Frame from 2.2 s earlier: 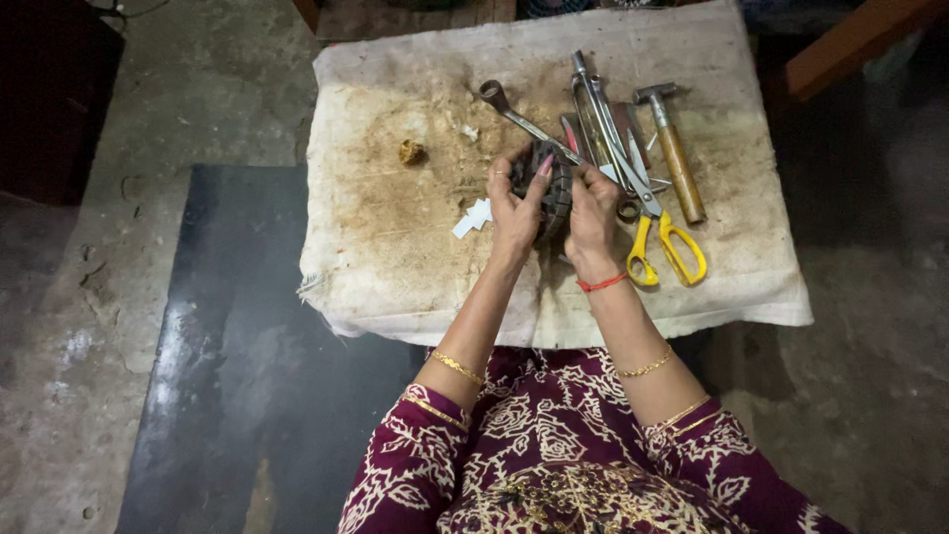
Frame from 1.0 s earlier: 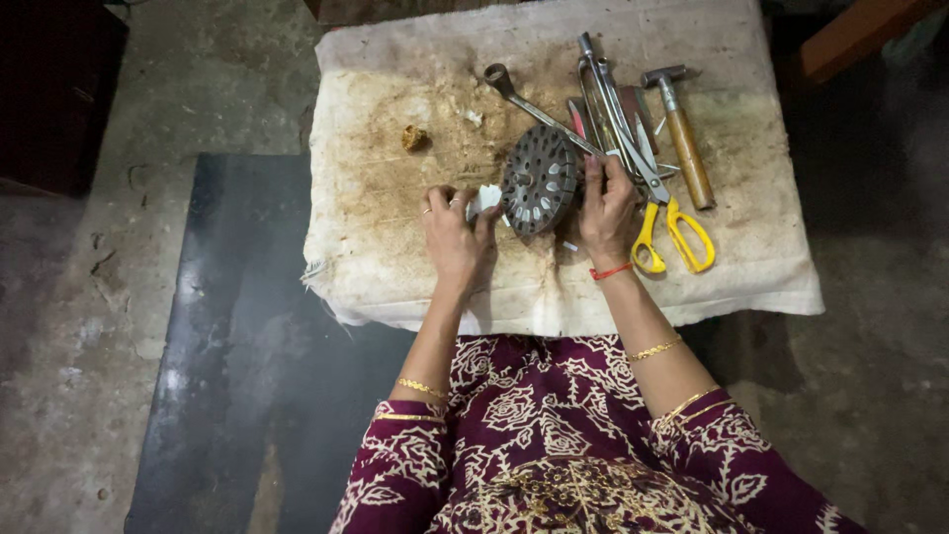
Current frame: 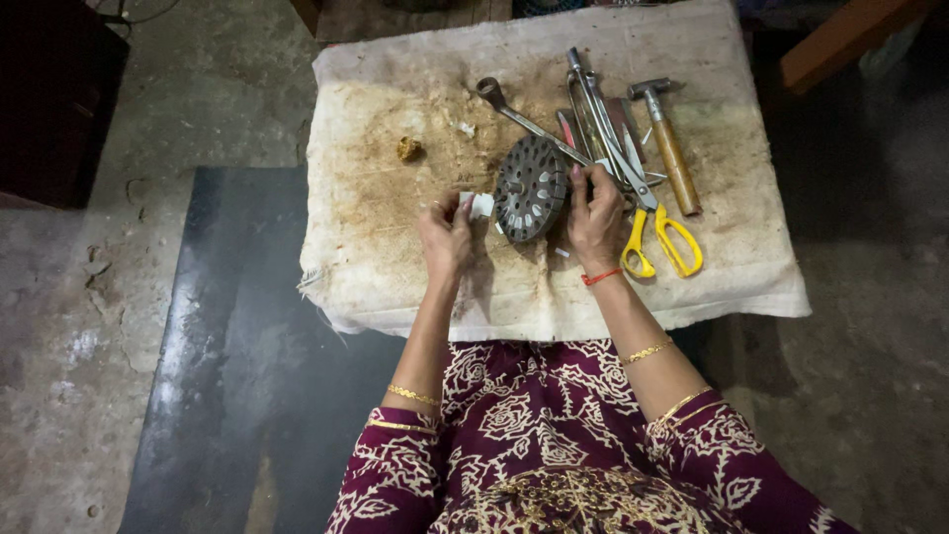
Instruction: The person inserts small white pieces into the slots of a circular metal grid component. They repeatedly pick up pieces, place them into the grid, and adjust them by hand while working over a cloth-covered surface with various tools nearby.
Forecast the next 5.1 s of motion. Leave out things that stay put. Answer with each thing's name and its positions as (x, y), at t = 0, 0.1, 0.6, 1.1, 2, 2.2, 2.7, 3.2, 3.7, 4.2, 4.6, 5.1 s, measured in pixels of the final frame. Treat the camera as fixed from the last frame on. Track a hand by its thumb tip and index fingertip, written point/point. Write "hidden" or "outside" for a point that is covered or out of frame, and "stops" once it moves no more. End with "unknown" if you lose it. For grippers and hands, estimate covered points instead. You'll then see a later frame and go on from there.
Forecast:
small white insulation piece: (469, 202) (474, 199) (529, 201) (543, 213) (579, 173) (574, 179) (573, 185) (565, 189) (563, 189) hidden hidden hidden
left hand: (467, 202)/(465, 190) (473, 203)/(476, 200) (528, 210)/(522, 207) (542, 223)/(536, 214) (567, 243)/(504, 132) (557, 258)/(524, 138) (538, 257)/(527, 135) (547, 261)/(497, 138) (549, 260)/(500, 143) (547, 251)/(510, 149) (550, 253)/(516, 154) (551, 254)/(518, 154)
right hand: (578, 167)/(579, 183) (578, 167)/(578, 181) (533, 231)/(534, 175) (549, 239)/(547, 198) (581, 179)/(584, 172) (576, 184)/(578, 179) (577, 188)/(581, 185) (566, 195)/(572, 191) (564, 195)/(568, 189) (561, 208)/(567, 184) (568, 198)/(570, 181) (568, 190)/(574, 186)

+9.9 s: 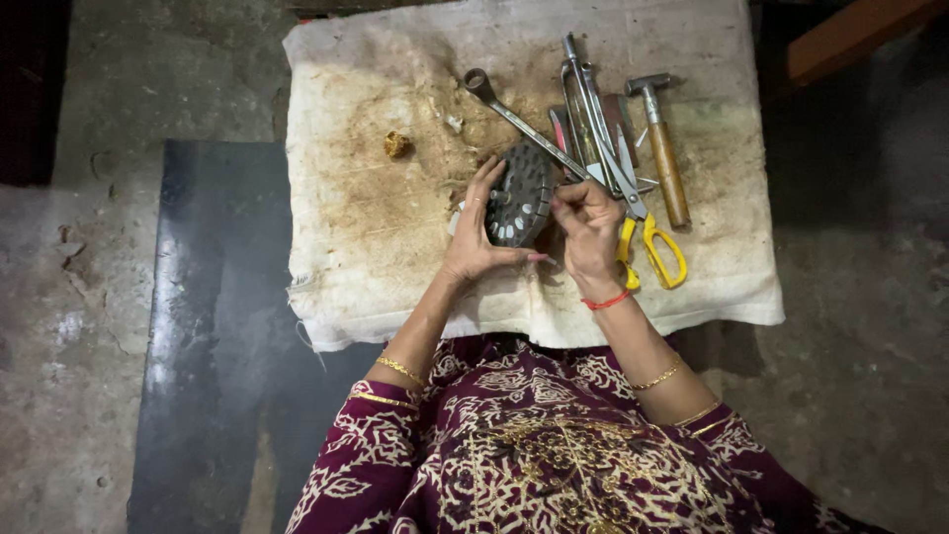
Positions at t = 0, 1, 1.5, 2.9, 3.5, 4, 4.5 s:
round slotted metal stator: (519, 197) (522, 197) (521, 198) (480, 184) stops
small white insulation piece: (553, 199) (557, 190) (551, 195) (547, 179) (488, 167) (485, 173) hidden
left hand: (539, 261)/(503, 160) (540, 262)/(502, 162) (539, 261)/(501, 162) (480, 195)/(473, 161) (472, 193)/(475, 162) stops
right hand: (553, 202)/(559, 198) (557, 190)/(563, 187) (557, 191)/(561, 191) (552, 182)/(556, 183) (489, 165)/(495, 167) (489, 169)/(496, 172) (487, 176)/(492, 178)

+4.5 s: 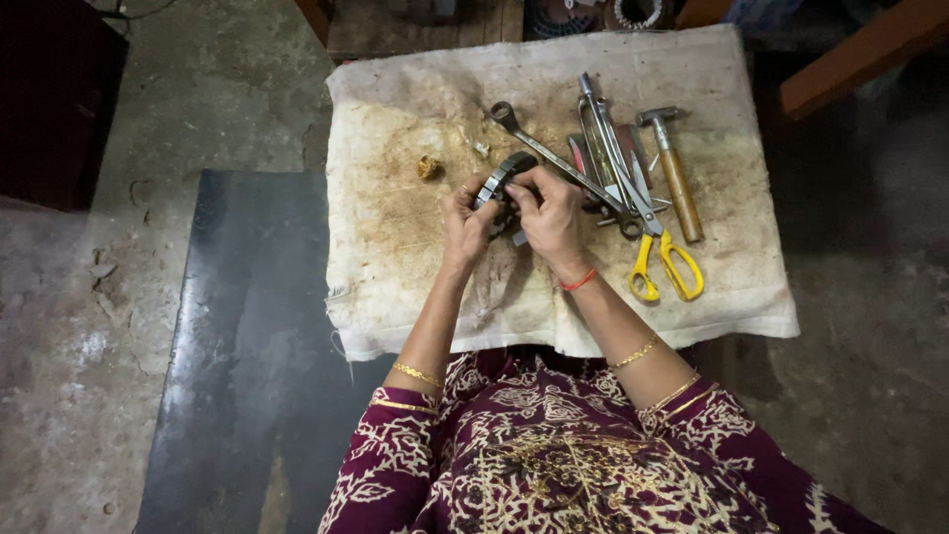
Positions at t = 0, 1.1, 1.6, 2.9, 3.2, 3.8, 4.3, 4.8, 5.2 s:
round slotted metal stator: (506, 194) (537, 207) (542, 207) (542, 207) (544, 208) (543, 207) (545, 211) (536, 209) (536, 209)
left hand: (495, 204)/(503, 182) (557, 235)/(537, 192) (562, 236)/(547, 198) (562, 236)/(542, 194) (565, 240)/(551, 195) (562, 237)/(548, 194) (555, 238)/(522, 187) (493, 236)/(472, 214) (494, 233)/(475, 223)
right hand: (513, 184)/(517, 186) (574, 242)/(561, 212) (575, 262)/(564, 212) (565, 248)/(561, 219) (567, 255)/(577, 206) (578, 237)/(570, 204) (621, 208)/(604, 189) (582, 222)/(576, 194) (582, 218)/(575, 195)

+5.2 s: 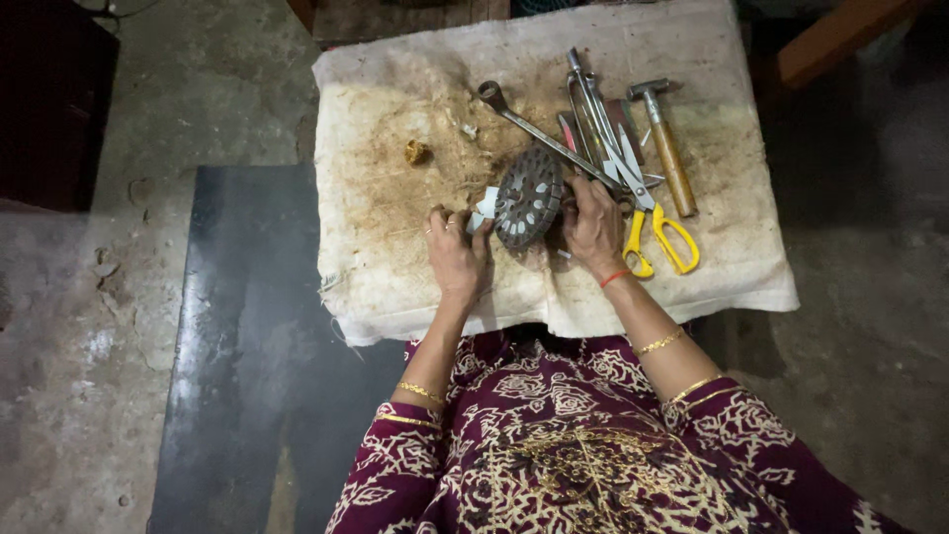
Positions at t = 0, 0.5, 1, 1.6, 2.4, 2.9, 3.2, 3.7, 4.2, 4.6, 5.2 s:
small white insulation piece: (474, 223) hidden hidden hidden (537, 243) (540, 235) (543, 236) (537, 234) (552, 231) (563, 228) (579, 225)
left hand: (487, 223)/(467, 214) (476, 218)/(468, 222) (467, 221)/(464, 222) (469, 221)/(467, 222) (539, 246)/(536, 230) (545, 243)/(540, 227) (545, 239)/(544, 229) (536, 231)/(536, 233) (538, 226)/(538, 225) (541, 228)/(541, 227) (563, 236)/(522, 121)
right hand: (576, 203)/(569, 179) (575, 208)/(577, 175) (576, 207)/(578, 175) (573, 196)/(573, 189) (539, 271)/(548, 230) (548, 254)/(546, 227) (550, 243)/(548, 232) (544, 244)/(543, 228) (544, 241)/(541, 224) (547, 240)/(546, 229) (580, 234)/(584, 226)

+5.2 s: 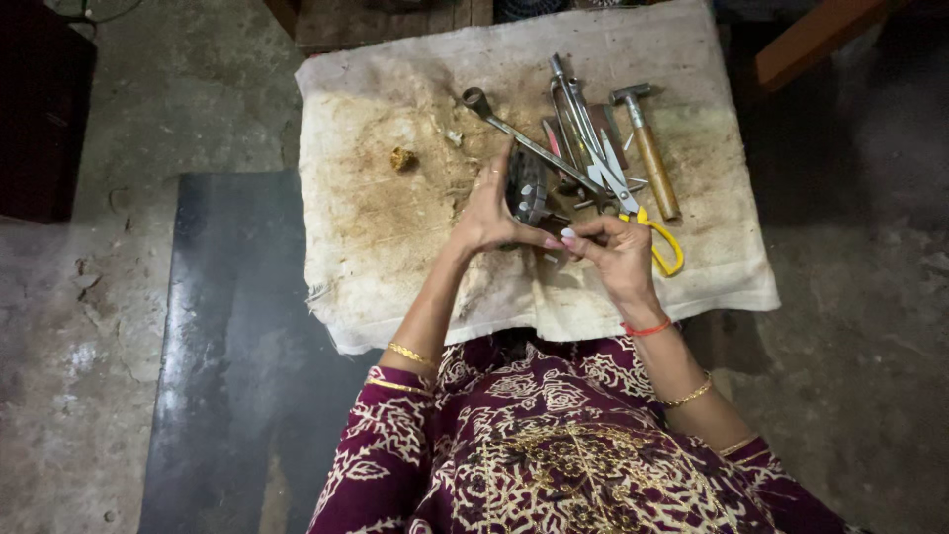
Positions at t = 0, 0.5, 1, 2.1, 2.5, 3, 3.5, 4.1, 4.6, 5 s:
round slotted metal stator: (525, 193) (523, 193) (510, 197) (501, 210) stops
small white insulation piece: (568, 234) (577, 226) (540, 190) (503, 194) (504, 194) (507, 190) stops
left hand: (552, 245)/(509, 132) (534, 241)/(524, 132) (506, 252)/(521, 146) (488, 265)/(503, 159) (488, 267)/(503, 156) (493, 265)/(506, 154) stops
right hand: (570, 243)/(573, 235) (575, 233)/(581, 225) (542, 197)/(548, 187) (508, 197)/(511, 188) (512, 198)/(511, 188) (512, 194)/(514, 186) (522, 191)/(513, 183) (525, 194)/(511, 184) (527, 187)/(519, 183) (527, 185)/(522, 182)

